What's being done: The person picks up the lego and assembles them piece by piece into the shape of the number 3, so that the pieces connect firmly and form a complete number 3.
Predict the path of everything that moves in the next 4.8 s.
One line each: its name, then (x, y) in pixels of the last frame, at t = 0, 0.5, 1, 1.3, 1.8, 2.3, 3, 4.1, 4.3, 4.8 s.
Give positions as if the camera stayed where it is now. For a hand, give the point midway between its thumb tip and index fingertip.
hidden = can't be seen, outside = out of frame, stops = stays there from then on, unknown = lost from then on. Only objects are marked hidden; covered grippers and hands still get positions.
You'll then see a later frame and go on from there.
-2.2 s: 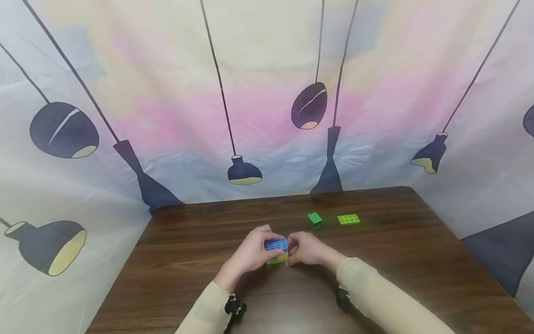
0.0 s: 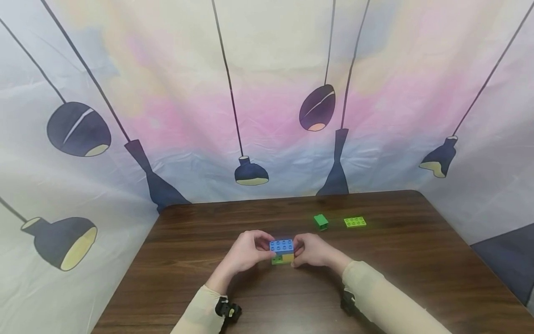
right hand: (285, 260) (285, 260) (285, 260) (284, 259) (286, 246) (299, 221) (313, 217) (312, 220) (312, 221) (316, 222)

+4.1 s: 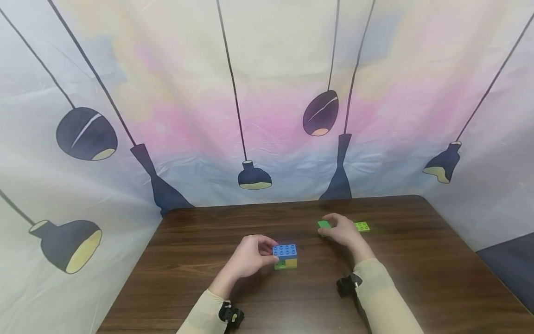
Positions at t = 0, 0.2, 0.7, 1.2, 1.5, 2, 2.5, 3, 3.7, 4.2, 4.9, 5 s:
green square lego brick: (324, 226) (324, 227) (325, 228) (325, 230) (324, 231) (323, 231) (323, 231) (324, 233) (321, 232) (314, 230) (301, 233) (299, 235)
right hand: (315, 224) (315, 225) (319, 226) (318, 231) (316, 231) (315, 230) (317, 233) (320, 235) (316, 233) (309, 231) (293, 235) (291, 236)

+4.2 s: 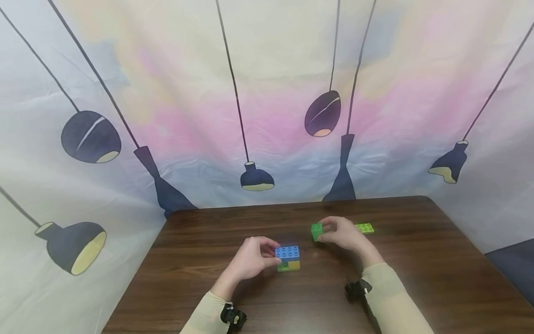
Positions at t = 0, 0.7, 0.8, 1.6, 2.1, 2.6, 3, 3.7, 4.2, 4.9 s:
green square lego brick: (317, 232) (303, 235) (302, 236) (294, 241) (294, 242) stops
right hand: (312, 232) (296, 237) (294, 238) (285, 244) (285, 245) (285, 247) stops

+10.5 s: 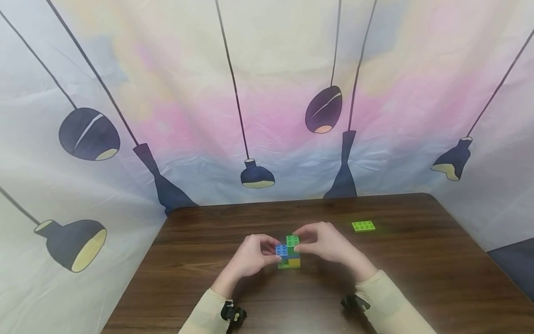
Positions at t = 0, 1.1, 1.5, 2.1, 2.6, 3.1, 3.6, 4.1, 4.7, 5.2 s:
right hand: (287, 244) (290, 241) (294, 240) (305, 246) (317, 248) (333, 237) (349, 229) (360, 225) stops

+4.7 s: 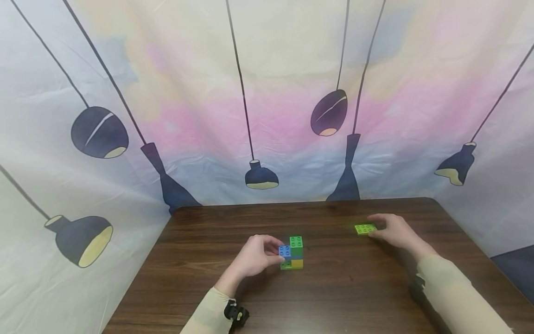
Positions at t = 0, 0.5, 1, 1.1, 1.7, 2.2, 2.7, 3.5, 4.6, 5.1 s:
lime green flat lego plate: (365, 229) (365, 230) (365, 229) (365, 230) (364, 231) (364, 229) (364, 226) (364, 226) (356, 220) (341, 217)
right hand: (362, 228) (363, 232) (363, 232) (363, 232) (363, 232) (363, 231) (363, 229) (365, 229) (356, 225) (340, 222)

